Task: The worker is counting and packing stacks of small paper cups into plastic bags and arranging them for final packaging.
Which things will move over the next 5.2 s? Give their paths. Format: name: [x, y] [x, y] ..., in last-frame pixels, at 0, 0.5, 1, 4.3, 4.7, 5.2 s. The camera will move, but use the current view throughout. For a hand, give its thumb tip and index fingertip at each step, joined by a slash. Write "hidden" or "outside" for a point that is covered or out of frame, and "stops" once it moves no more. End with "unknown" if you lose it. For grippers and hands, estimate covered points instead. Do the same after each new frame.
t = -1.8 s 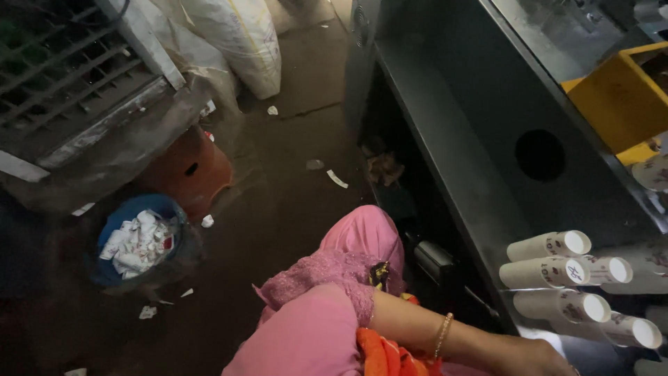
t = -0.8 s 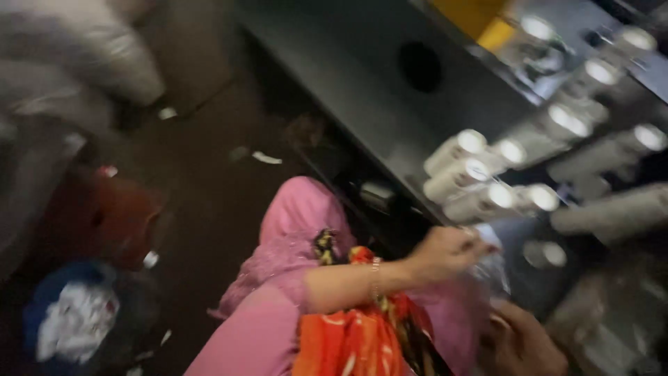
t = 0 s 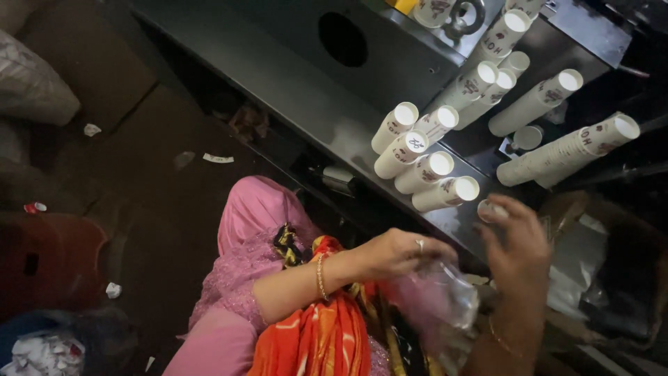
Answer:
clear plastic bag: [438, 303] [433, 294] [484, 258] hidden hidden hidden
white paper cup stack: hidden hidden hidden hidden outside [511, 274]
left hand: [427, 259]/[452, 250] [438, 239]/[432, 251] [452, 222]/[455, 220] [495, 243]/[488, 239] [495, 234]/[485, 229] [448, 241]/[440, 226]
right hand: [470, 223]/[474, 211] [462, 247]/[447, 253] [492, 211]/[487, 212] unknown

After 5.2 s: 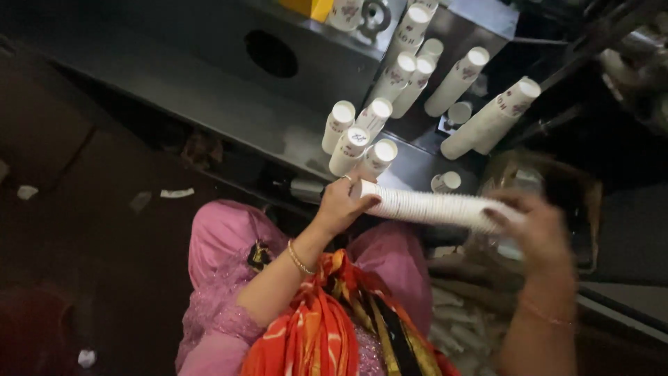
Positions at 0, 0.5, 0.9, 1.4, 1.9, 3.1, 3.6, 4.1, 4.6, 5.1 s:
white paper cup stack: [436, 207] [417, 193] [412, 186] [409, 185] [462, 178] [371, 186] [382, 181] [390, 165] stops
short paper cup stack: [392, 79] [392, 79] [392, 79] [392, 79] [392, 79] [392, 79] [392, 79] [413, 109] [406, 186] [411, 183]
left hand: [378, 190]/[373, 181] [390, 216]/[384, 189] [383, 204]/[375, 206] [389, 200]/[386, 206] [389, 205]/[383, 206] [381, 202]/[378, 206] [381, 199]/[377, 207] [369, 211]/[368, 211] [376, 196]/[376, 195] [396, 197]/[390, 201]
right hand: [485, 215]/[491, 200] [415, 211]/[421, 177] [406, 203]/[418, 172] [398, 200]/[409, 175] [442, 192]/[465, 171] [398, 191]/[403, 181] [435, 143]/[437, 141] [420, 98]/[437, 89] [419, 194]/[431, 182] [422, 195]/[431, 185]

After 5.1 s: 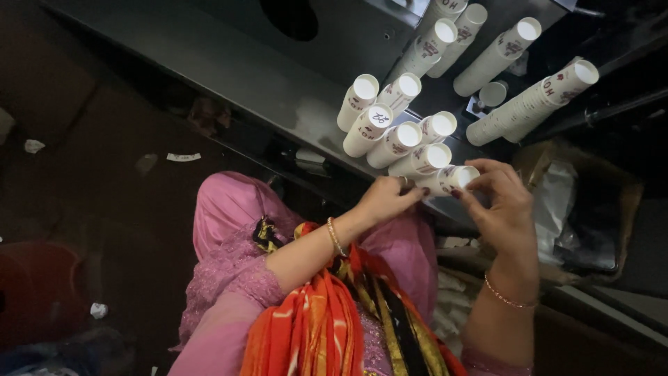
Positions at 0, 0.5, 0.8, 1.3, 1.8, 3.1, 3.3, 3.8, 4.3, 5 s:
short paper cup stack: [447, 181] [446, 178] [464, 176] [464, 176] [464, 176] [464, 176] [464, 176] [464, 176] [442, 184] [482, 282]
clear plastic bag: hidden hidden hidden hidden [520, 228] [466, 298] [478, 258] [523, 199] [450, 185] [430, 255]
left hand: [423, 191]/[414, 193] [429, 195]/[420, 198] [432, 218]/[423, 221] [412, 206]/[404, 211] [471, 212]/[466, 198] [448, 243]/[439, 236] [447, 212]/[446, 211] [435, 172]/[434, 169] [408, 165]/[405, 162] [447, 257]/[456, 237]
right hand: [456, 194]/[468, 184] [464, 192]/[475, 184] [473, 159]/[485, 153] [531, 200]/[527, 187] [543, 233]/[539, 232] [449, 223]/[448, 224] [476, 197]/[475, 198] [470, 159]/[469, 157] [441, 165]/[447, 160] [473, 236]/[486, 233]

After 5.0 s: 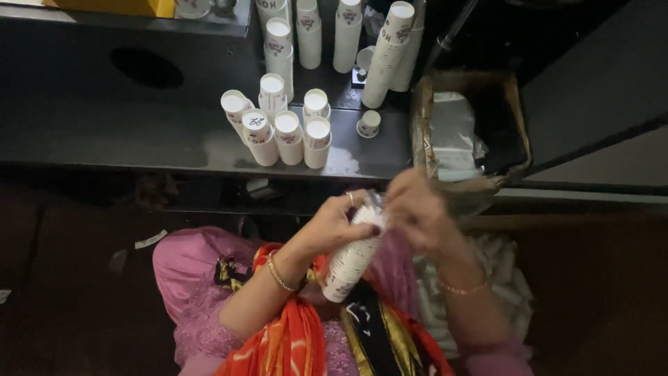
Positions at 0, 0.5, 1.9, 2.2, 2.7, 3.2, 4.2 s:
clear plastic bag: hidden hidden [386, 227] [392, 232] [386, 229] [379, 229] [368, 194]
left hand: [377, 236]/[380, 214] [371, 202]/[374, 202] [363, 195]/[370, 186] [370, 195]/[356, 195] [376, 214]/[372, 208] [368, 201]/[358, 203] [335, 155]/[340, 170]
right hand: [381, 210]/[388, 202] [479, 197]/[476, 192] [398, 197]/[391, 199] [384, 198]/[391, 205] [387, 180]/[390, 186] [375, 189]/[375, 193] [364, 154]/[368, 152]

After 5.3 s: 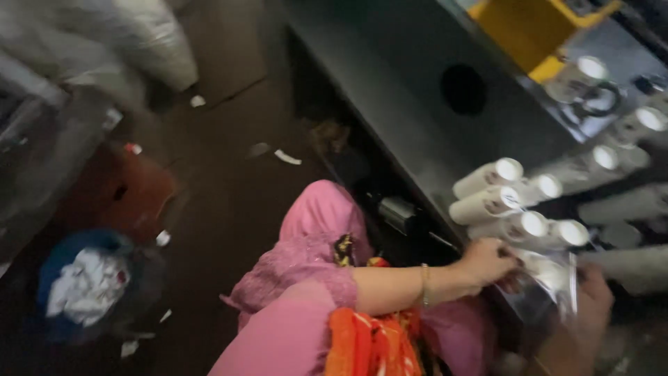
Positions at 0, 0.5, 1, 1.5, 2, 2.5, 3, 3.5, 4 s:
white paper cup stack: [541, 272] [541, 272] [541, 272] [541, 272] [552, 230] [506, 232] [544, 324] [495, 323] hidden
clear plastic bag: [548, 290] [555, 279] [547, 315] [526, 272] [522, 269] [505, 231] [504, 309] [464, 316] hidden
left hand: [518, 261]/[519, 260] [532, 244]/[527, 240] [556, 284]/[560, 284] [510, 236]/[514, 232] [509, 223]/[506, 222] [470, 215]/[468, 213] [537, 238]/[544, 234] [510, 312]/[509, 303] [518, 288]/[518, 285]
right hand: [560, 273]/[563, 268] [594, 262]/[593, 261] [620, 321]/[618, 323] [553, 238]/[557, 235] [551, 223]/[556, 220] [521, 227]/[516, 219] [538, 260]/[543, 260] [498, 334]/[513, 321] [629, 319]/[618, 319]

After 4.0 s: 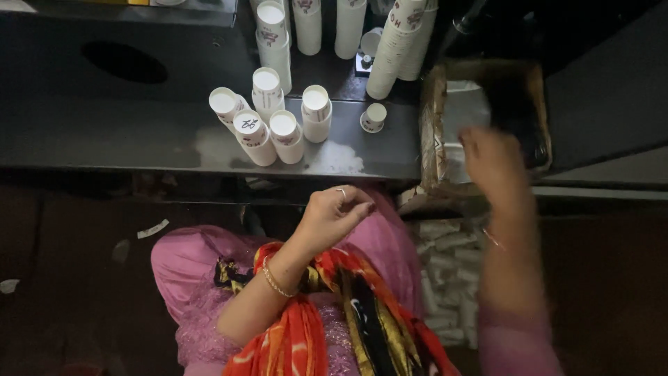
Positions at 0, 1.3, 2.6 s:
short paper cup stack: [316, 115] [314, 132] [329, 154]
clear plastic bag: hidden [353, 273] [380, 262]
left hand: [366, 205]/[367, 200] [352, 229]/[346, 224] [361, 246]/[357, 242]
right hand: [466, 138]/[464, 142] [320, 133]/[321, 114] [352, 192]/[356, 198]

